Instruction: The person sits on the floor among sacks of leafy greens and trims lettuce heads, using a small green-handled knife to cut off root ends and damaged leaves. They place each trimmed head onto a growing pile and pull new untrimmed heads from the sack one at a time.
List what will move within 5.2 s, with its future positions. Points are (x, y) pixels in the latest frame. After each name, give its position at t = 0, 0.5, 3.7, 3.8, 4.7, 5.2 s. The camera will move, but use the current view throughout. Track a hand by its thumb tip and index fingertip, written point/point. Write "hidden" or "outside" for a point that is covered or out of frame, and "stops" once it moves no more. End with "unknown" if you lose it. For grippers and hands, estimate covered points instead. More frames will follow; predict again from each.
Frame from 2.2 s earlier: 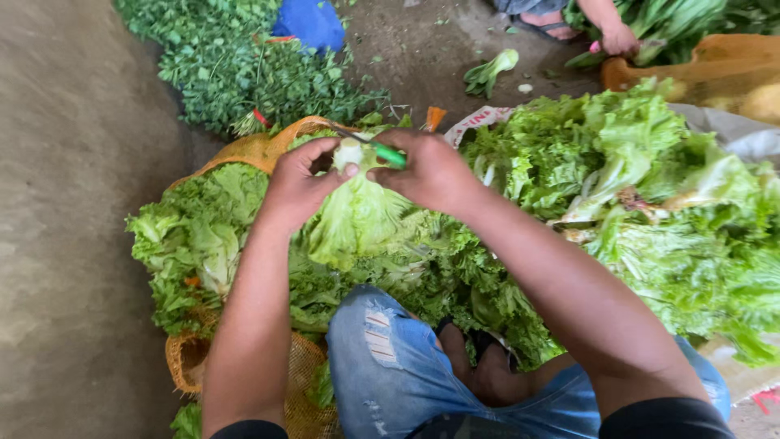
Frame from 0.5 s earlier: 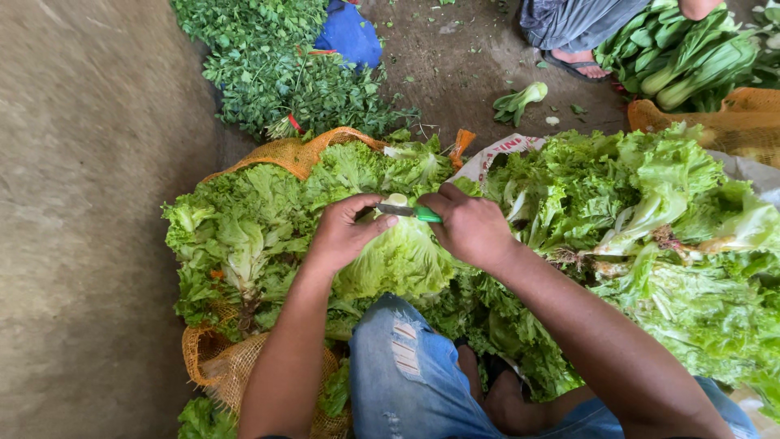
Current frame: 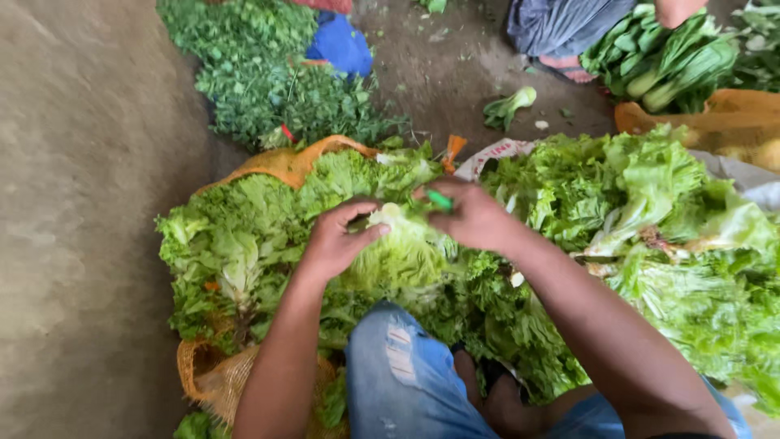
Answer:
green-handled knife: (436, 198) (465, 172) hidden hidden (639, 329) (550, 309)
pale green lettuce head: (392, 250) (436, 256) hidden hidden hidden hidden
leafy lettuce head: hidden hidden hidden hidden (316, 267) (416, 261)
left hand: (387, 228)/(381, 207) (437, 202)/(441, 178) (303, 267)/(286, 265) (305, 265)/(281, 260) (266, 256)/(264, 242) (366, 261)/(359, 256)
right hand: (430, 219)/(419, 198) (465, 206)/(471, 186) unknown

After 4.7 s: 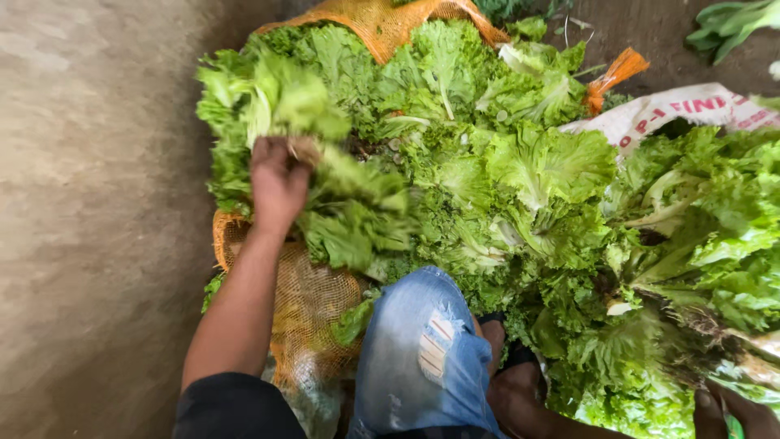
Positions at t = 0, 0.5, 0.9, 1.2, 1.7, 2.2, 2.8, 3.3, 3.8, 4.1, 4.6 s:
green-handled knife: (731, 422) (638, 386) (507, 278) (461, 245) (451, 254) (459, 247) (473, 267) (484, 283) (519, 317) (515, 320) (508, 324)
leafy lettuce head: (353, 207) (485, 226) (499, 228) (502, 235) (496, 233) (492, 218) stops
small lettuce head: hidden (427, 156) (440, 168) (440, 169) (438, 177) (441, 174) (436, 178) (416, 178) stops
left hand: (301, 162)/(303, 143) (423, 199)/(418, 189) (436, 222)/(427, 208) (435, 229)/(424, 218) (430, 231)/(423, 223) (410, 227)/(408, 215) (399, 238)/(402, 222) (306, 208)/(271, 188) (359, 255)/(365, 230) (436, 248)/(438, 224) (446, 231)/(443, 216)
right hand: (696, 388)/(706, 376) (616, 383)/(635, 366) (500, 302)/(512, 295) (458, 265)/(471, 262) (449, 267)/(458, 266) (460, 265)/(470, 262) (437, 266)/(443, 260) (478, 296)/(484, 289) (511, 328)/(521, 321) (508, 330)/(519, 322) (503, 333)/(510, 327)

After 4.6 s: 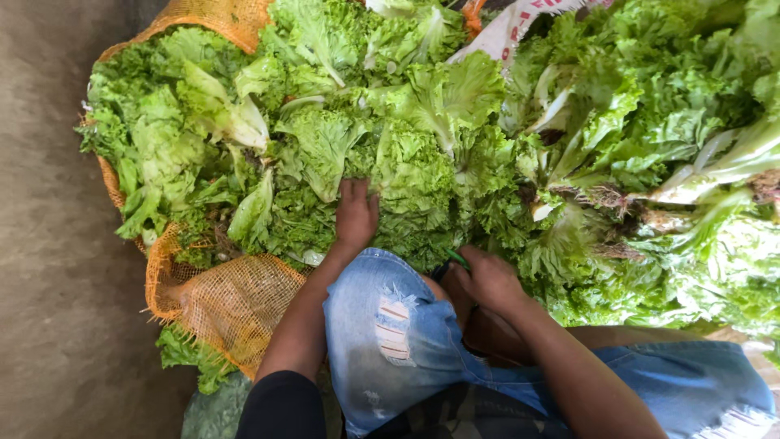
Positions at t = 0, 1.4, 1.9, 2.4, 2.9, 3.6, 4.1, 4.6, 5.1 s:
green-handled knife: (457, 257) (446, 258) (450, 260) (446, 260) (444, 261) (442, 261) (441, 261) (408, 184) (405, 180)
leafy lettuce head: (412, 165) (412, 165) (412, 165) (357, 126) (344, 127) (346, 136) (356, 130) (386, 108) (389, 117)
left hand: (374, 192)/(366, 179) (304, 176)/(288, 174) (287, 180)/(274, 175) (344, 172)/(333, 153) (315, 162)/(310, 152) (268, 177)/(265, 185) (337, 159)/(334, 163) (359, 158)/(359, 157) (381, 181)/(376, 167)
right hand: (454, 267)/(460, 259) (446, 270)/(451, 261) (448, 271)/(453, 260) (447, 272)/(451, 261) (444, 272)/(447, 260) (443, 273)/(448, 264) (445, 274)/(448, 264) (391, 185)/(381, 192) (393, 171)/(389, 180)

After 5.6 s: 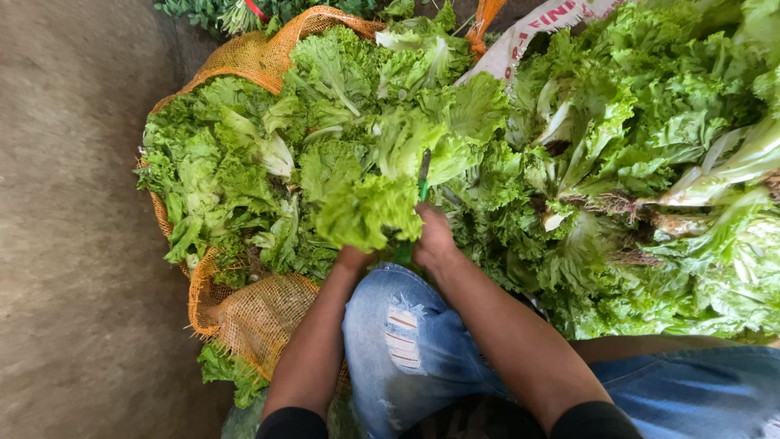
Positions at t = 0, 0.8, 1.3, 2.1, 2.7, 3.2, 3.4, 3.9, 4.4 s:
green-handled knife: (422, 189) (423, 204) (518, 210) (502, 240) (499, 231) (495, 230) (507, 217) (471, 220) (487, 140)
leafy lettuce head: (384, 183) (399, 196) (443, 192) (452, 205) (446, 239) (451, 239) (444, 233) (435, 234) (414, 210)
left hand: (385, 207)/(380, 194) (380, 221)/(386, 195) (408, 213)/(402, 186) (456, 206)/(457, 182) (450, 232)/(451, 208) (449, 235)/(448, 215) (434, 228)/(440, 207) (434, 232)/(427, 198) (403, 195)/(395, 154)
right hand: (409, 199)/(400, 201) (406, 203)/(403, 215) (498, 217)/(496, 223) (498, 246)/(500, 235) (505, 247)/(500, 226) (503, 242)/(495, 225) (509, 234)/(510, 226) (454, 227)/(451, 204) (458, 173)/(462, 149)

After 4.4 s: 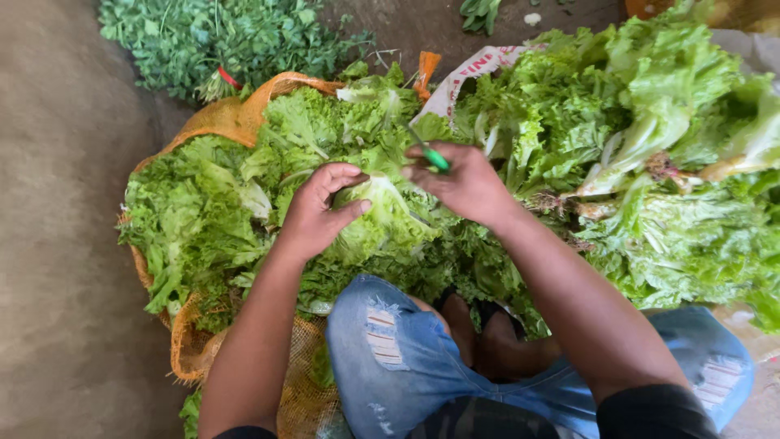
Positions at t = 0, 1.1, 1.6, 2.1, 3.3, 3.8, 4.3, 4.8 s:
green-handled knife: (431, 155) outside outside outside (453, 259) (454, 267) (450, 270) (412, 224)
leafy lettuce head: (380, 217) outside outside hidden hidden hidden hidden hidden
small lettuce head: hidden hidden hidden hidden (313, 202) (316, 201) (306, 185) (334, 161)
right hand: (413, 182)/(414, 165) outside outside outside (443, 267)/(443, 254) (445, 274)/(443, 260) (445, 278)/(441, 263) (400, 232)/(397, 220)

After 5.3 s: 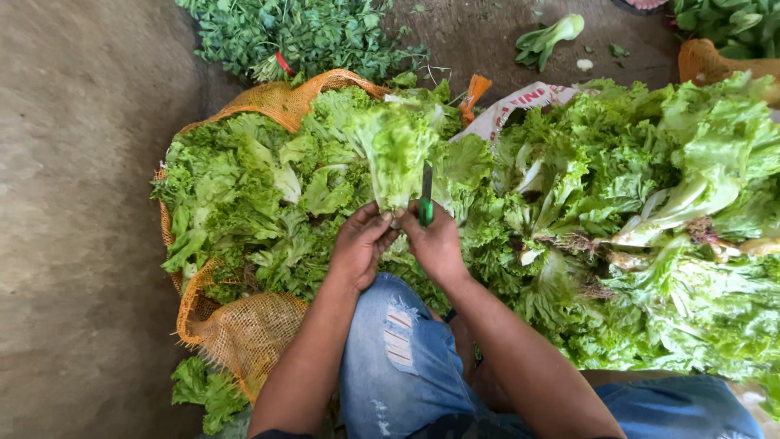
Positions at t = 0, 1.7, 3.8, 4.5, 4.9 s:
green-handled knife: (425, 204) (487, 195) hidden (597, 311) (582, 304)
small lettuce head: (395, 152) (411, 181) hidden hidden hidden
left hand: (387, 216)/(386, 204) (348, 232)/(349, 220) (284, 270)/(277, 261) (316, 252)/(299, 230) (291, 321)/(281, 312)
right hand: (402, 213)/(407, 216) (462, 204)/(471, 197) outside (572, 308)/(581, 299) (561, 301)/(567, 291)

